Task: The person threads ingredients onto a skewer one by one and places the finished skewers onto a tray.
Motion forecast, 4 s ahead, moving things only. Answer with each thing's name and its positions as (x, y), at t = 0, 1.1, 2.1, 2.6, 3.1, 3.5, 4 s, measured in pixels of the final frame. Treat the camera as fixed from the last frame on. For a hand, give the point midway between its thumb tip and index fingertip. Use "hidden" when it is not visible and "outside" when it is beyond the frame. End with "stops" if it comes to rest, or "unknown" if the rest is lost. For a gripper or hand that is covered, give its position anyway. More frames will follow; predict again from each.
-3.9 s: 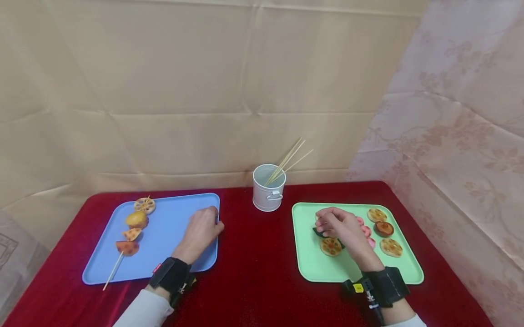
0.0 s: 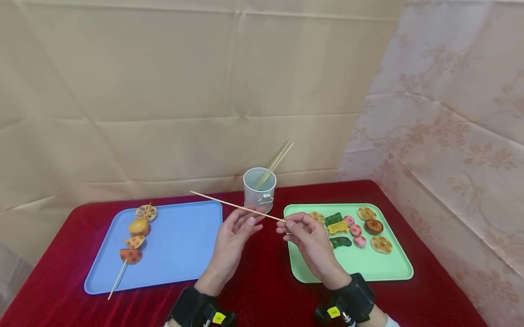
bamboo skewer: (241, 207) (226, 208) (228, 212) (225, 212) (227, 213) (237, 211) (241, 225)
lotus root slice: (322, 246) (322, 246) (322, 246) (322, 248) (320, 247) (312, 229) (302, 211)
left hand: (256, 213) (243, 221) (235, 223) (231, 223) (231, 226) (229, 227) (233, 234)
right hand: (286, 221) (315, 224) (321, 246) (321, 250) (317, 244) (311, 226) (303, 206)

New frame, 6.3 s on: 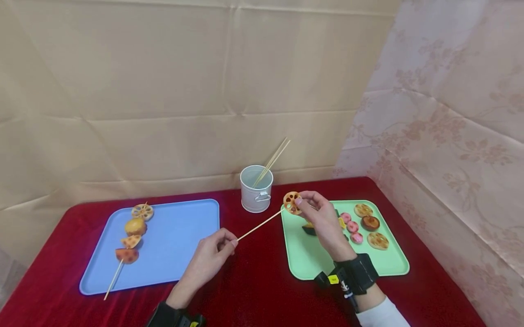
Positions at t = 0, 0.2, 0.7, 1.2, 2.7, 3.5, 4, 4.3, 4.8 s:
lotus root slice: (293, 203) (291, 205) (282, 209) (272, 216) (254, 227) stops
left hand: (238, 243) (240, 242) (248, 237) (252, 236) (247, 237) (243, 239) stops
right hand: (298, 198) (295, 200) (288, 207) (277, 216) (303, 205) (316, 226) stops

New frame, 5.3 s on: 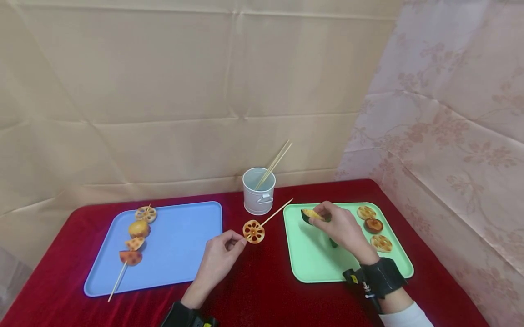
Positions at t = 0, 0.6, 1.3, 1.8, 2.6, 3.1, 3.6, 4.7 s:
green-skinned pumpkin wedge: (311, 216) (304, 198) (300, 196) (295, 199) (279, 214) (273, 220) (271, 222) (266, 221)
right hand: (313, 216) (306, 197) (303, 194) (299, 198) (283, 213) (277, 218) (273, 220) (310, 205)

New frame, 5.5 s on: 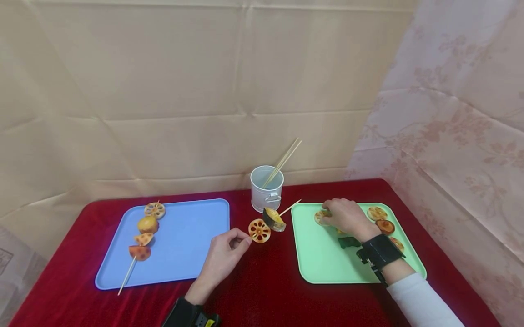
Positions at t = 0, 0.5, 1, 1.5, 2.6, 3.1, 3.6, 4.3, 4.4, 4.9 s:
lotus root slice: (323, 217) (323, 217) (322, 221) (319, 214) (308, 199) (309, 196) (307, 197) (301, 200) (299, 201) (291, 207)
right hand: (322, 215) (322, 219) (321, 220) (319, 211) (311, 194) (314, 191) (311, 193) (306, 196) (304, 197) (297, 204)

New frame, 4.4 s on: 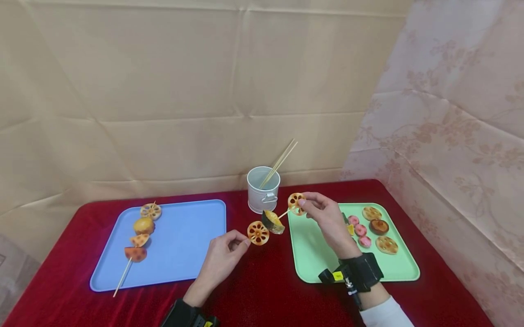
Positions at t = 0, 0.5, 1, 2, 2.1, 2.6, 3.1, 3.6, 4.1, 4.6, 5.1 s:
bamboo skewer: (256, 234) (256, 234) (255, 234) (255, 233) (254, 233) (228, 232) (191, 233) (166, 241) (157, 246) stops
lotus root slice: (258, 233) (258, 233) (257, 233) (255, 232) (255, 233) (230, 230) (194, 230) (170, 236) (159, 240) stops
green-skinned pumpkin wedge: (273, 222) (272, 222) (272, 222) (270, 223) (270, 223) (243, 217) (203, 214) (176, 219) (166, 224) stops
lotus root slice: (297, 203) (289, 209) (288, 211) (284, 214) (284, 214) (255, 205) (211, 200) (183, 204) (170, 213) stops
left hand: (250, 243) (250, 243) (249, 242) (247, 239) (246, 239) (222, 240) (188, 243) (165, 249) (155, 254) (158, 256) (157, 251)
right hand: (301, 198) (294, 204) (292, 207) (288, 210) (287, 209) (294, 206) (295, 208) (292, 209) (291, 212) stops

